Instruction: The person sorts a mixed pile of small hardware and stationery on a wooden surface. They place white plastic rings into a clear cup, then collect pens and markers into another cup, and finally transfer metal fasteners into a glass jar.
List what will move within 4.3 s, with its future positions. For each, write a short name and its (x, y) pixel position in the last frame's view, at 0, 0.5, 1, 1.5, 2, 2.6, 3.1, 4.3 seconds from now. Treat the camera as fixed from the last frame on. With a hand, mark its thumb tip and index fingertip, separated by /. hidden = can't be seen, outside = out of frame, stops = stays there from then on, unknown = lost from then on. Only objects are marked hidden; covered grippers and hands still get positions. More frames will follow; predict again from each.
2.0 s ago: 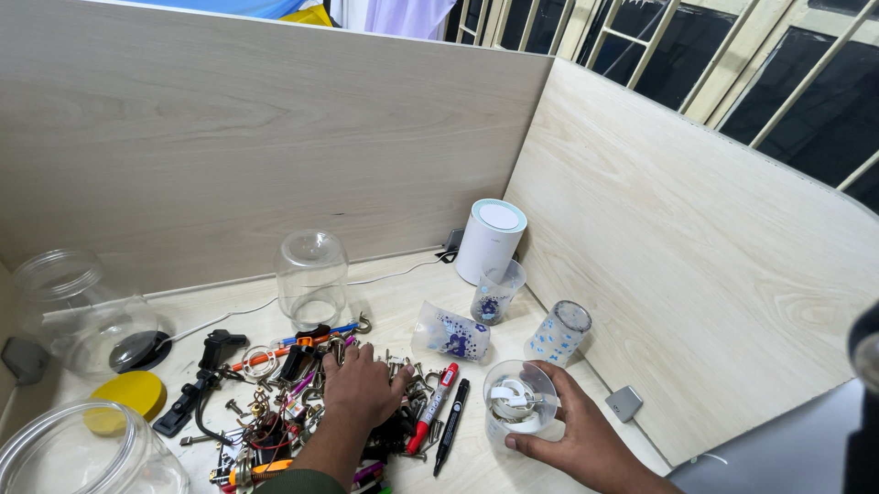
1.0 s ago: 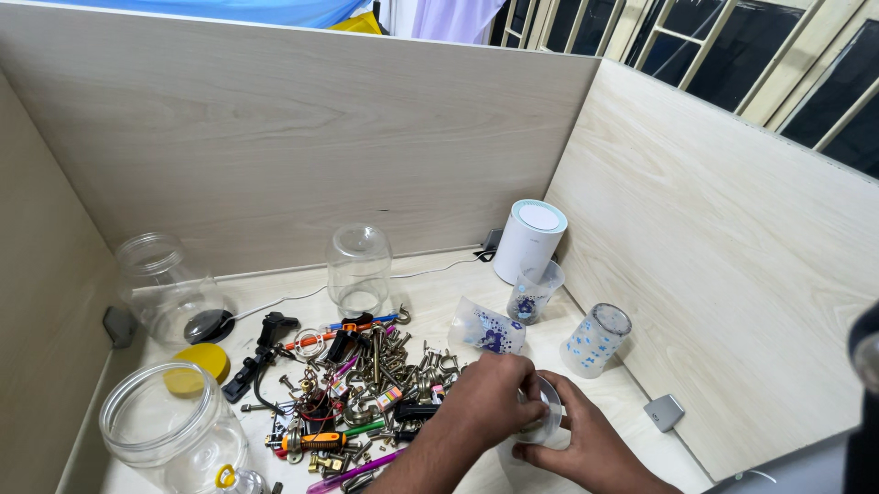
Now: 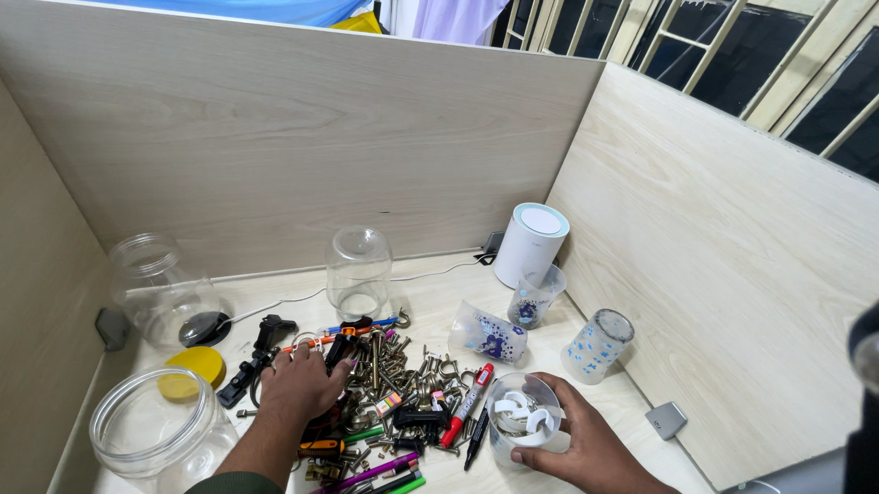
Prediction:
clear cup with blue print: (523, 419) (514, 407) (510, 399) (534, 409) (537, 418) (545, 417) (534, 417) (527, 410)
white plastic ring: (306, 342) (307, 333) (498, 383) (518, 396) (535, 408) (546, 403) (534, 404) (528, 405)
left hand: (348, 362)/(316, 357) (349, 337)/(326, 343) (495, 395)/(509, 363) (522, 418)/(533, 402) (431, 377)/(437, 357) (447, 394)/(441, 394) (352, 378)/(352, 369) (348, 420)/(351, 406)
right hand: (511, 452)/(530, 375) (503, 443)/(519, 364) (483, 433)/(498, 358) (509, 450)/(521, 368) (521, 449)/(547, 374) (530, 445)/(554, 376) (520, 446)/(542, 375) (509, 448)/(540, 377)

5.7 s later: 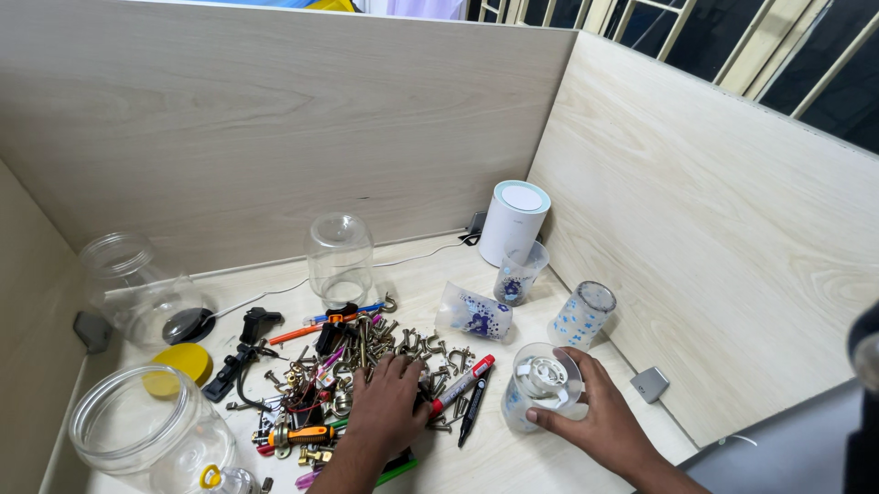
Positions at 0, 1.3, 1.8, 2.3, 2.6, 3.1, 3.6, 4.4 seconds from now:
clear cup with blue print: (541, 387) (587, 394) (609, 391) stops
clear cup with blue butterflies: (582, 316) (582, 316) (572, 316) (569, 307) (579, 271) (519, 283) (476, 405) (526, 391)
orange and black screwdriver: (305, 435) hidden (331, 427) (310, 438) (304, 439) (296, 441) stops
left hand: (427, 408)/(417, 361) (350, 429)/(353, 414) (340, 434)/(340, 417) (316, 447)/(319, 428) (295, 436)/(299, 422) (373, 405)/(373, 395) (491, 434)/(459, 382) (331, 439)/(333, 429)
right hand: (526, 412)/(558, 349) (576, 341)/(645, 316) (564, 301)/(583, 273) (572, 295)/(580, 263) (585, 283)/(605, 249) (542, 318)/(555, 279) (481, 458)/(475, 374) (506, 426)/(527, 371)

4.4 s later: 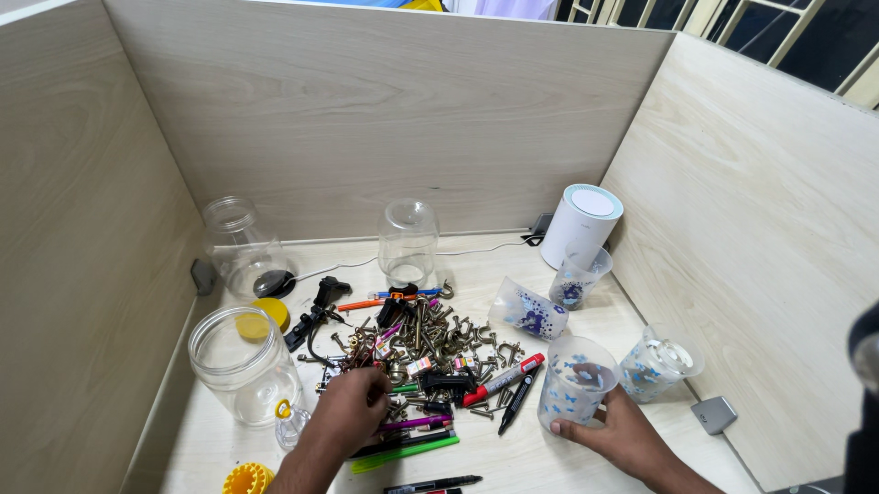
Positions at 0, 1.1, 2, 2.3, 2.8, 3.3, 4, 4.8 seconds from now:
clear cup with blue butterflies: (575, 386) (563, 387) (575, 364) (592, 369) (597, 380) (599, 383) (562, 362) (557, 373)
bright green pen: (405, 453) (449, 385) (569, 370) (586, 366) (591, 374) (595, 378) (540, 377) (530, 378)
black marker: (518, 398) (518, 398) (518, 398) (518, 398) (525, 386) (525, 387) (547, 347) (533, 360)
left hand: (384, 399)/(386, 391) (435, 397)/(431, 388) (496, 326)/(500, 314) (501, 455)/(506, 422) (535, 465)/(509, 433) (509, 384)/(510, 383) (554, 334)/(543, 308) (358, 417)/(364, 411)
right hand: (550, 420)/(578, 373) (543, 429)/(573, 376) (552, 404)/(581, 350) (568, 407)/(602, 360) (574, 419)/(608, 369) (578, 422)/(616, 376) (542, 407)/(562, 340) (539, 421)/(567, 357)

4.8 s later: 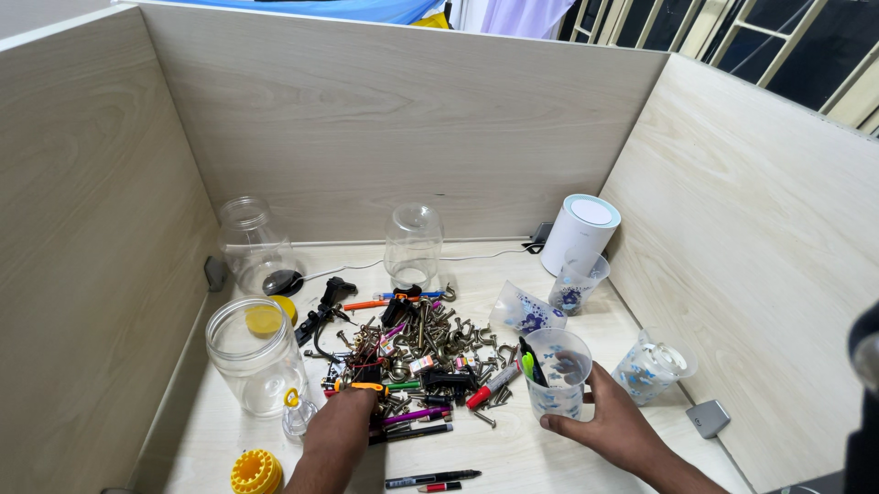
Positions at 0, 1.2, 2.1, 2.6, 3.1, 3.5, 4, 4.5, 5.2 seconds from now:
clear cup with blue butterflies: (556, 376) (526, 382) (490, 378) (489, 373) (489, 368) (500, 360) (530, 371) (530, 384) (505, 372)
bright green pen: (529, 365) (497, 374) (463, 362) (464, 351) (462, 346) (476, 346) (546, 376) (543, 386) (503, 381)
black marker: (533, 361) (502, 369) (464, 353) (472, 343) (474, 340) (489, 348) (508, 359) (507, 371) (485, 373)
purple pen: (408, 416) (435, 343) (441, 378) (427, 354) (425, 301) (490, 348) (558, 374) (550, 384) (513, 386)
slim black marker pen: (433, 478) (433, 478) (433, 478) (433, 478) (433, 478) (433, 478) (440, 480) (454, 372) (483, 361)
left hand: (363, 416)/(368, 410) (430, 300)/(426, 294) (448, 347)/(436, 307) (430, 334)/(429, 312) (446, 291)/(445, 269) (478, 317)/(461, 279) (421, 485)/(420, 473) (431, 385)/(429, 381) (462, 362)/(468, 353)
right hand: (538, 420)/(566, 361) (515, 427)/(533, 357) (475, 427)/(490, 355) (473, 423)/(489, 352) (473, 417)/(490, 348) (481, 411)/(500, 348) (506, 418)/(534, 354) (510, 428)/(536, 368) (489, 419)/(503, 346)

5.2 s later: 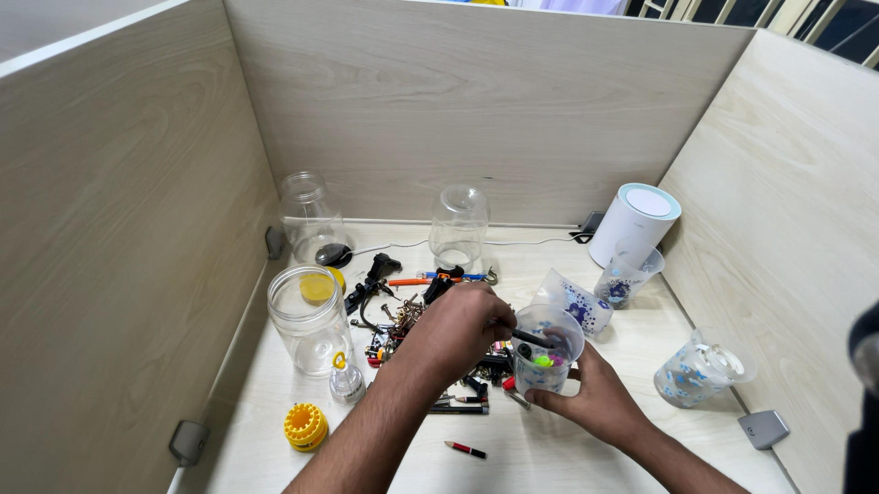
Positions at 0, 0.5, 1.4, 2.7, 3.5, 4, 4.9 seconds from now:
clear cup with blue butterflies: (545, 353) (554, 347) (575, 365) (590, 367) (572, 350) (553, 348) (600, 361)
bright green pen: (543, 361) (552, 357) (575, 373) (593, 374) (570, 355) (552, 352) (601, 368)
black marker: (525, 351) (536, 353) (555, 356) (576, 360) (555, 342) (566, 346) (585, 354)
purple pen: (556, 360) (567, 356) (591, 375) (608, 377) (585, 355) (566, 350) (617, 372)
slim black marker pen: (526, 336) (532, 334) (558, 358) (571, 351) (551, 332) hidden hidden
short red and black pencil: (466, 449) (466, 449) (502, 327) hidden hidden hidden hidden
black ballpoint pen: (457, 409) (457, 409) (457, 409) (463, 400) (502, 305) (550, 303) (581, 330)
left hand: (505, 336)/(510, 328) (532, 303)/(527, 298) (502, 336)/(497, 331) (433, 402)/(436, 402) (490, 332)/(487, 322) (547, 326)/(569, 299) (460, 397)/(460, 395)
right hand: (527, 395)/(546, 327) (529, 392)/(548, 332) (552, 406)/(574, 352) (566, 406)/(592, 351) (547, 385)/(574, 331) (536, 382)/(556, 325) (575, 397)/(598, 342)

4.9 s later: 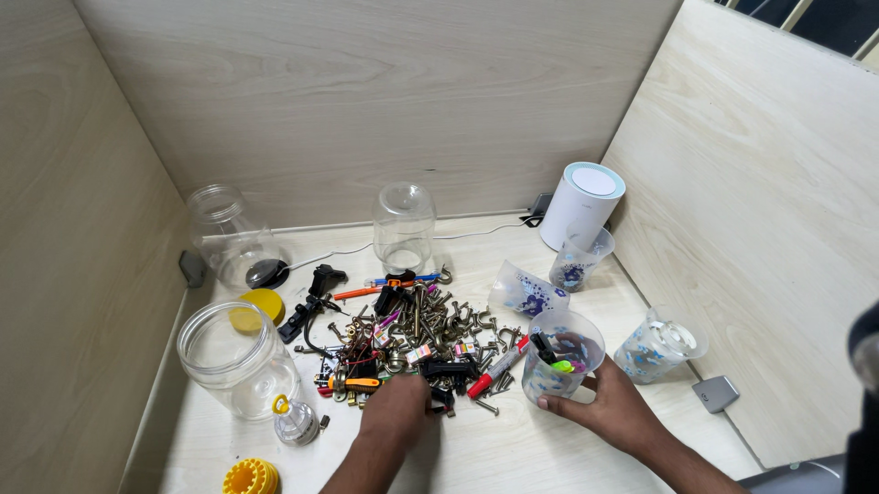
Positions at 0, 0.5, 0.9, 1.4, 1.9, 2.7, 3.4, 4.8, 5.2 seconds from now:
clear cup with blue butterflies: (560, 358) (555, 364) (565, 357) (595, 362) (594, 363) (572, 364) (576, 369) (551, 369) (550, 364)
bright green pen: (562, 366) (554, 371) (563, 367) (594, 370) (593, 371) (567, 376) (576, 380) (550, 380) (551, 373)
black marker: (545, 353) (538, 356) (547, 350) (577, 352) (576, 353) (551, 363) (556, 364) (534, 365) (532, 357)
purple pen: (578, 368) (570, 371) (580, 366) (612, 370) (611, 371) (584, 374) (593, 379) (567, 379) (566, 372)
black ballpoint pen: (538, 344) (532, 346) (543, 339) (575, 343) (574, 344) (550, 350) hidden hidden hidden
short dark pencil with red end: (434, 409) (544, 315) hidden hidden hidden hidden hidden hidden hidden
red marker: (499, 366) (499, 366) (499, 366) (518, 349) (520, 360) (578, 278) (563, 340) (536, 341) (536, 335)
dark green pen: (401, 377) (401, 377) (401, 377) (401, 377) (401, 377) (401, 377) (401, 377) hidden (446, 311)
left hand: (422, 414)/(421, 411) (528, 319)/(526, 305) (545, 298)/(545, 289) (492, 396)/(498, 373) (490, 370)/(491, 353) (602, 272)/(586, 250) (407, 334)/(408, 324) (392, 380)/(397, 369) (443, 319)/(435, 318)
right hand: (540, 402)/(557, 337) (532, 403)/(551, 341) (539, 398)/(559, 336) (564, 397)/(595, 344) (565, 400)/(593, 345) (549, 405)/(573, 344) (548, 412)/(574, 347) (527, 412)/(556, 351) (527, 407)/(548, 342)

